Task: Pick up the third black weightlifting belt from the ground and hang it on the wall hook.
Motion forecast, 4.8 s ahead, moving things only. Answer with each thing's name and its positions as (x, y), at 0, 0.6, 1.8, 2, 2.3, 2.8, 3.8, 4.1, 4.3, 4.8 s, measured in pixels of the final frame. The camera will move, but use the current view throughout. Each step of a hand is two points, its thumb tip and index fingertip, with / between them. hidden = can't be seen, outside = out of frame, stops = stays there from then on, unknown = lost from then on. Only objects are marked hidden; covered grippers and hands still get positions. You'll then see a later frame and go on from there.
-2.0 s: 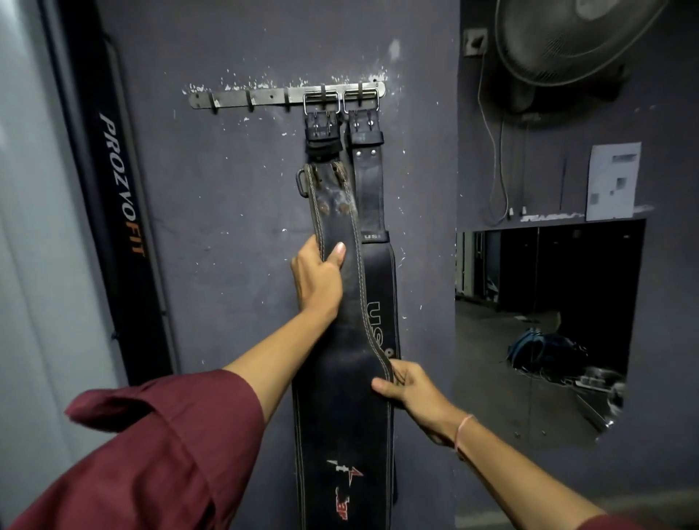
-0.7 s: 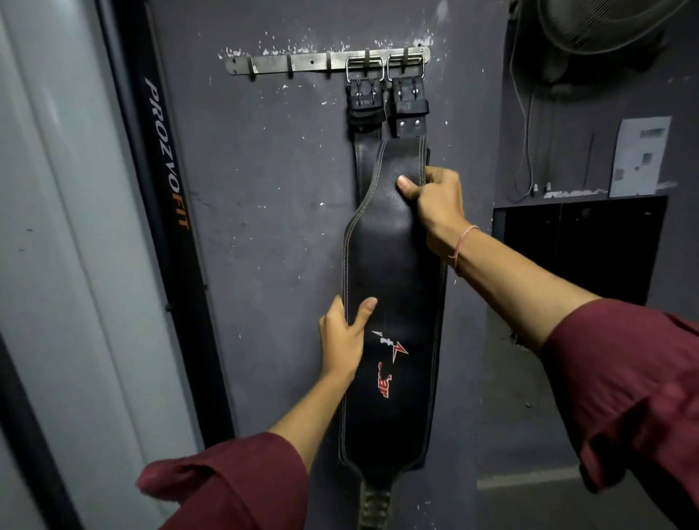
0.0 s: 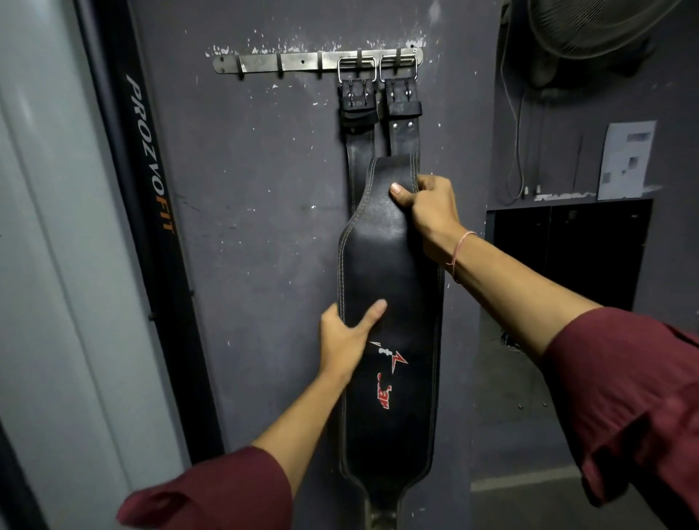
black weightlifting belt with red and white logo: (390, 350) (390, 357) (374, 336) (374, 340) (377, 348) (369, 402) (382, 459) (373, 458) (367, 459) (360, 413)
left hand: (385, 306)/(370, 304) (387, 226)/(371, 246) (350, 200)/(314, 229) (348, 204)/(315, 232) (347, 209)/(321, 238) (323, 221)/(351, 266) (375, 253)/(377, 230) (379, 243)/(375, 230) (360, 238)/(360, 226) (290, 174)/(313, 179)
right hand: (388, 190)/(389, 197) (398, 212)/(406, 234) (386, 466)/(387, 433) (384, 469)/(387, 437) (387, 282)/(378, 288) (379, 247)/(380, 230) (407, 183)/(383, 218) (412, 208)/(405, 218) (398, 205)/(391, 214) (343, 169)/(335, 182)

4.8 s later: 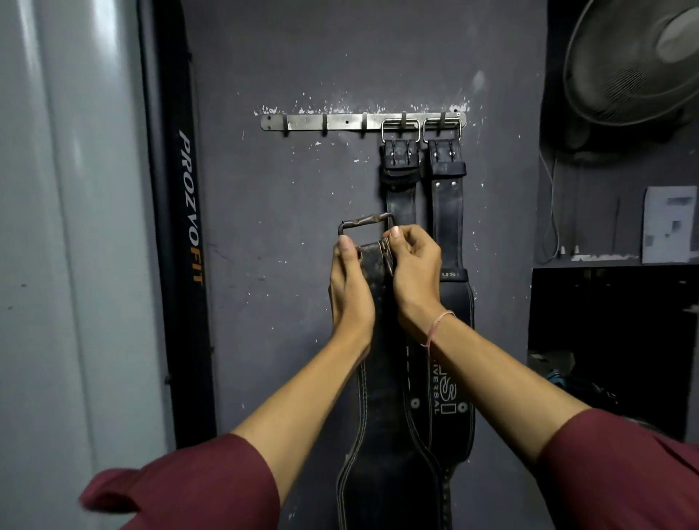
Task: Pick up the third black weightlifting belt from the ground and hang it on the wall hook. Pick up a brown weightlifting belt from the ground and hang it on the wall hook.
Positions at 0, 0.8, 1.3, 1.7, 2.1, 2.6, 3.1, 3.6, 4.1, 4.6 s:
black weightlifting belt with red and white logo: (388, 505) (342, 367) (330, 327) (341, 345) (354, 370) (364, 370) stops
left hand: (341, 236)/(359, 239) (351, 145)/(358, 165) (345, 117)/(347, 135) (346, 137)/(353, 156) (355, 199)/(347, 196) (354, 340)/(358, 344) outside outside outside outside
right hand: (394, 230)/(385, 243) (385, 144)/(385, 152) (373, 116)/(379, 126) (370, 138)/(378, 137) (380, 207)/(375, 183) (381, 343)/(386, 332) outside outside outside outside

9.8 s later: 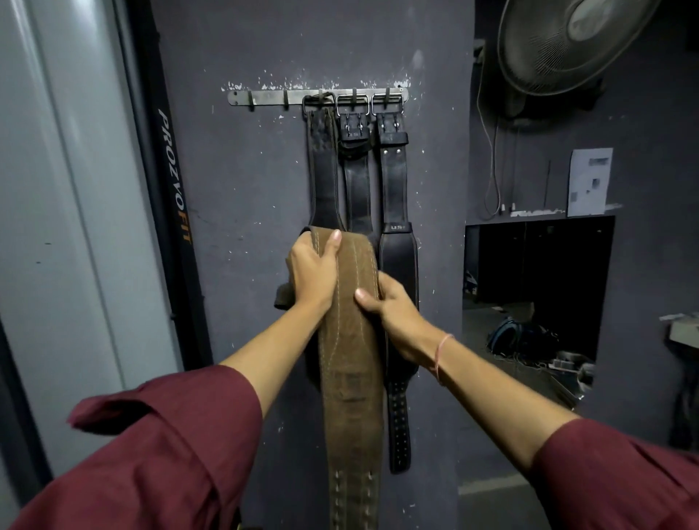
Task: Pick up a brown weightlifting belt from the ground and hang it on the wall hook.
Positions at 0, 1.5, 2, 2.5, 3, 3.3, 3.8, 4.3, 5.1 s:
brown weightlifting belt: (351, 344) (361, 350) (372, 391) (362, 420) (361, 414) (380, 409) (377, 401) (311, 360) (309, 254)
left hand: (335, 230)/(331, 242) (356, 369)/(358, 357) (344, 250)/(337, 267) (358, 310)/(341, 287) (313, 223)/(329, 231) (317, 232)/(329, 242) (326, 223)/(335, 245) (277, 205)/(289, 204) (264, 119)/(273, 139)
right hand: (356, 291)/(351, 281) (364, 218)/(358, 224) (366, 292)/(355, 287) (373, 245)/(364, 255) (357, 280)/(355, 242) (396, 225)/(348, 248) (362, 246)/(356, 237) (323, 204)/(322, 207) (319, 120)/(310, 137)

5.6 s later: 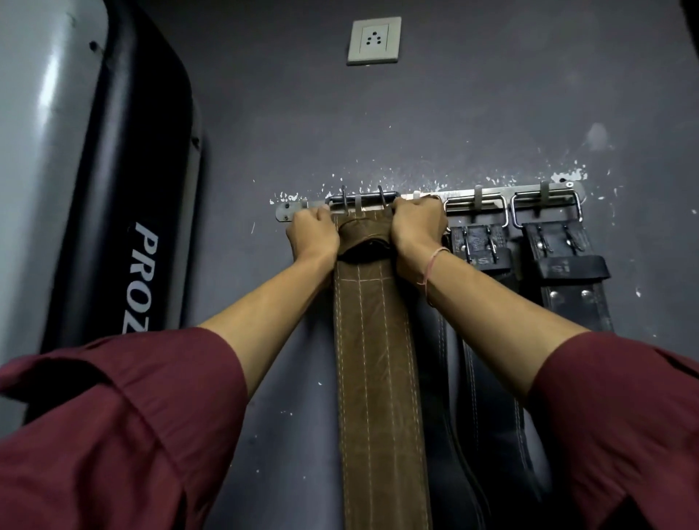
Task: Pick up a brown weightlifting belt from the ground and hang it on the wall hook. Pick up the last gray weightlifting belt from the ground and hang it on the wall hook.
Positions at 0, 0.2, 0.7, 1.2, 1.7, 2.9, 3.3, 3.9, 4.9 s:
brown weightlifting belt: (381, 448) (378, 454) (343, 518) outside hidden hidden hidden hidden hidden
left hand: (316, 207)/(329, 232) (317, 216)/(323, 242) (329, 280)/(335, 296) (341, 389)/(321, 371) outside unknown
right hand: (402, 202)/(395, 214) (400, 204)/(393, 224) (370, 310)/(379, 289) (373, 400)/(382, 377) outside unknown

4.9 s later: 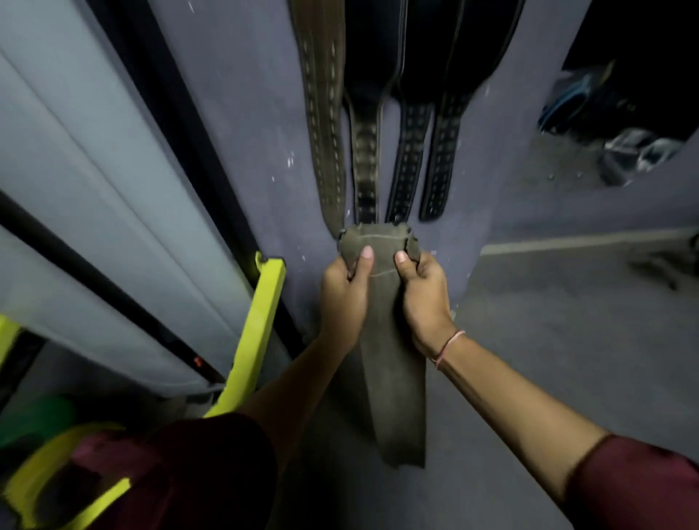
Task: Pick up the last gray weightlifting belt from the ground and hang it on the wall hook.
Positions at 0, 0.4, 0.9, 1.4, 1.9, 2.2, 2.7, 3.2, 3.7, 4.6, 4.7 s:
gray-green weightlifting belt: (391, 366) (424, 217) outside outside outside outside outside outside outside outside outside
left hand: (368, 248)/(372, 256) outside unknown
right hand: (397, 251)/(387, 258) outside unknown

